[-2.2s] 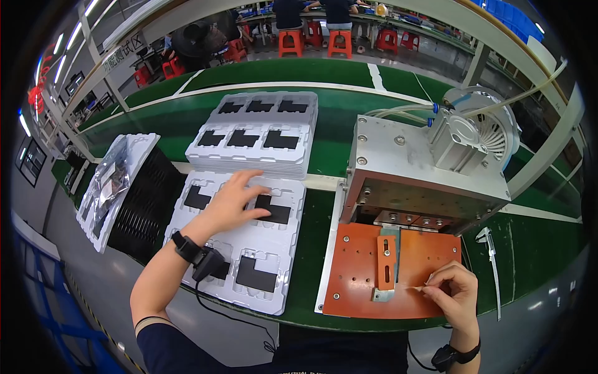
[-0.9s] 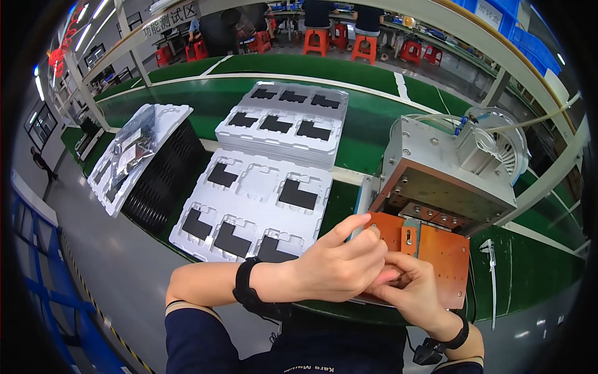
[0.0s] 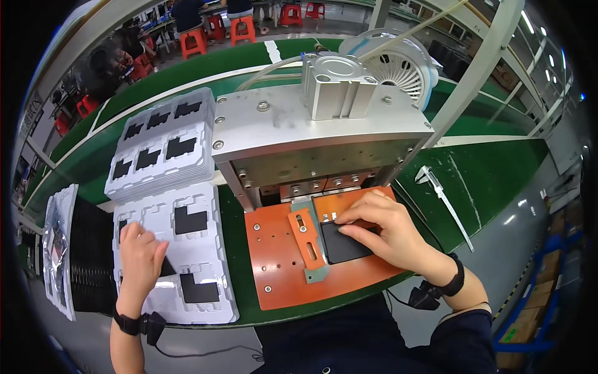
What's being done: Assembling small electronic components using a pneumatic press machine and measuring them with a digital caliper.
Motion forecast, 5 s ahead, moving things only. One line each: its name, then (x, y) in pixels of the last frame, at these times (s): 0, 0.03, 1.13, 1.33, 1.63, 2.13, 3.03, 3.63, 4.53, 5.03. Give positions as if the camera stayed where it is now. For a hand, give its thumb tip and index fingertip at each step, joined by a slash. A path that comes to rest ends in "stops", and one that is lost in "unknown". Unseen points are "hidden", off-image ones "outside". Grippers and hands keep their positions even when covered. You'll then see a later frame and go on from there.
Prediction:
black L-shaped battery cell: (346, 244) (348, 244) (341, 250) (340, 250) (340, 246) (339, 247) (336, 226) (337, 236) (340, 247) (145, 223)
black L-shaped battery cell: (165, 267) (173, 261) (194, 251) stops
small white wipe wad: hidden hidden (338, 224) (336, 224) (340, 204) (341, 203) (347, 214) hidden hidden (373, 236)
left hand: (169, 248)/(159, 256) (175, 238)/(165, 247) (329, 331)/(333, 275) (333, 329)/(335, 274) (331, 327)/(334, 272) (326, 328)/(333, 274) (325, 308)/(326, 254) (321, 301)/(328, 249) (325, 270)/(321, 239) (137, 222)/(138, 217)
right hand: (347, 233)/(344, 222) (347, 230)/(343, 219) (346, 245)/(345, 233) (345, 248)/(342, 236) (347, 241)/(336, 222) (344, 240)/(331, 218) (349, 247)/(351, 229) (350, 251)/(354, 233) (347, 265)/(355, 243) (371, 255)/(378, 242)

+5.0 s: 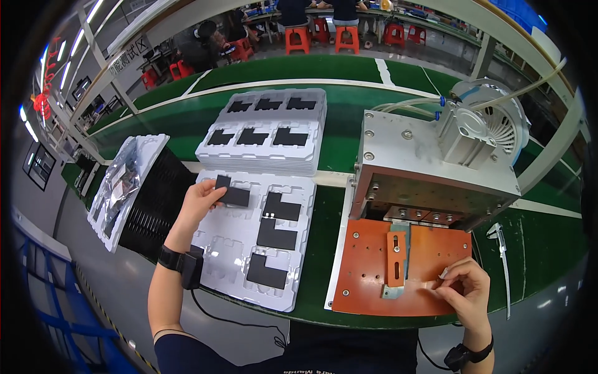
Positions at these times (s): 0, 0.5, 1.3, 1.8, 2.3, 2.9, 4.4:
black L-shaped battery cell: (233, 194) (244, 200) stops
black L-shaped battery cell: (276, 236) (284, 240) (331, 259) (435, 285) (422, 270) stops
small white wipe wad: (444, 273) hidden hidden (443, 264) (428, 248) (427, 242) (423, 240)
left hand: (225, 190)/(227, 185) (285, 252)/(289, 229) (307, 279)/(331, 242) (406, 309)/(429, 279) (387, 330)/(406, 289) (383, 333)/(405, 292) (379, 331)/(403, 293)
right hand: (436, 290)/(446, 280) (437, 290)/(446, 284) (432, 292)/(437, 283) (427, 303)/(443, 272) (419, 270)/(418, 255) (421, 269)/(418, 255) (424, 269)/(412, 254)

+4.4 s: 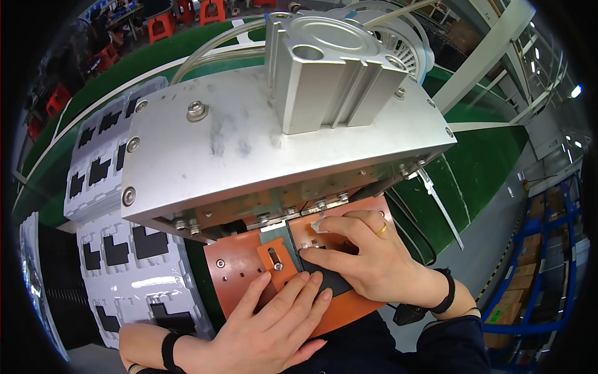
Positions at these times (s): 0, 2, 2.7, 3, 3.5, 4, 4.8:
black L-shaped battery cell: (326, 275) (321, 269) (315, 247) (319, 250) (328, 308) (245, 365) (140, 354)
small white wipe wad: (318, 226) hidden (329, 228) (337, 228) (342, 291) hidden hidden
left hand: (315, 343)/(319, 297) (316, 333)/(316, 276) (313, 329)/(312, 275) (303, 318)/(308, 264) (306, 323)/(301, 294) (227, 351)/(227, 343) (130, 340)/(137, 343)
right hand: (335, 259)/(308, 252) (338, 276)/(344, 259) (336, 269)/(342, 254) (341, 269)/(347, 254) (353, 310)/(356, 290) (316, 236)/(298, 214) (363, 217)/(357, 198)

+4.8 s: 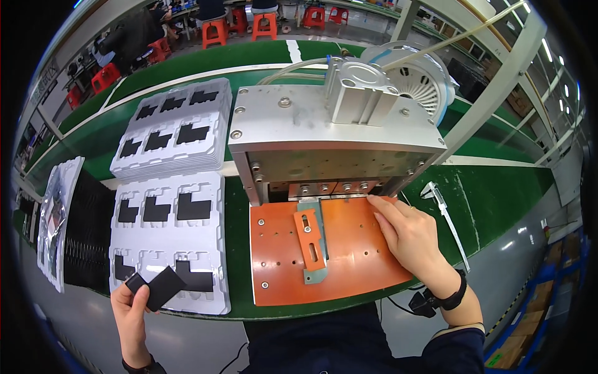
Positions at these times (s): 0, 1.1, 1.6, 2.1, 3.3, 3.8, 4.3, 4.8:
black L-shaped battery cell: (159, 287) (164, 289) (141, 276) (156, 276) (151, 272) stops
black L-shaped battery cell: (194, 278) (194, 278) (194, 278) (194, 278) (181, 275) (207, 314) (348, 254) (345, 264)
black L-shaped battery cell: (122, 268) (122, 268) (122, 268) (122, 268) (125, 270) (163, 243) (170, 237) (180, 228)
left hand: (145, 286)/(149, 292) (149, 288)/(154, 293) (138, 269)/(138, 275) (148, 269)/(138, 275) (125, 253)/(120, 259) (170, 221)/(158, 230) (226, 246)/(214, 244) (326, 334)/(338, 281)
right hand: (378, 215)/(375, 197) (374, 216)/(366, 199) (385, 213)/(382, 205) (388, 210)/(385, 202) (204, 283)/(195, 274) (256, 315)/(235, 308) (359, 251)/(359, 239) (350, 255)/(338, 241)

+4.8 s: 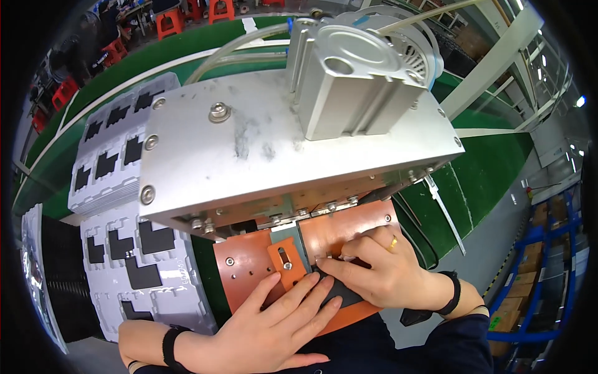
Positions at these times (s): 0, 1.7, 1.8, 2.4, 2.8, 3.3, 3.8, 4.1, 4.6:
black L-shaped battery cell: (338, 290) (337, 282) (336, 276) (325, 254) (328, 264) (329, 266) (323, 246) (330, 246) (179, 291)
small white wipe wad: hidden (354, 260) (353, 256) (340, 233) (339, 231) (338, 230) (337, 228) (353, 227) (368, 239)
left hand: (327, 358)/(332, 303) (324, 367)/(323, 307) (324, 369)/(323, 307) (318, 345)/(316, 286) (318, 342)/(320, 279) (319, 346)/(318, 287) (313, 334)/(316, 279) (305, 318)/(311, 272) (164, 301)/(152, 269)
right hand: (342, 274)/(327, 262) (357, 302)/(354, 277) (356, 300)/(354, 276) (344, 273)/(347, 253) (344, 275)/(347, 253) (346, 277)/(349, 256) (342, 269)/(350, 252) (349, 270)/(358, 256) (370, 266)/(377, 232)

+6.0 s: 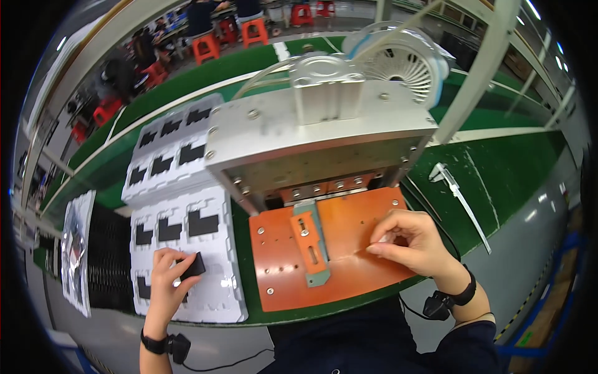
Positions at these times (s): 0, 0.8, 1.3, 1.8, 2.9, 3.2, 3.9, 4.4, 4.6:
black L-shaped battery cell: (192, 266) (357, 249) (343, 252) (345, 249) (348, 255) (355, 254) (347, 234) (350, 244) (351, 244)
small white wipe wad: (385, 238) (359, 236) hidden hidden (344, 212) (365, 231) hidden hidden hidden
left hand: (197, 282)/(193, 258) (340, 303)/(356, 265) (342, 309)/(356, 274) (344, 306)/(356, 272) (342, 309)/(355, 275) (349, 323)/(350, 275) (341, 306)/(346, 248) (341, 301)/(346, 246) unknown
right hand: (372, 250)/(375, 244) (369, 266)/(364, 243) (354, 247)/(341, 229) (358, 248)/(353, 238) (357, 247)/(337, 234) (367, 275)/(362, 244) (361, 252)/(358, 232) stops

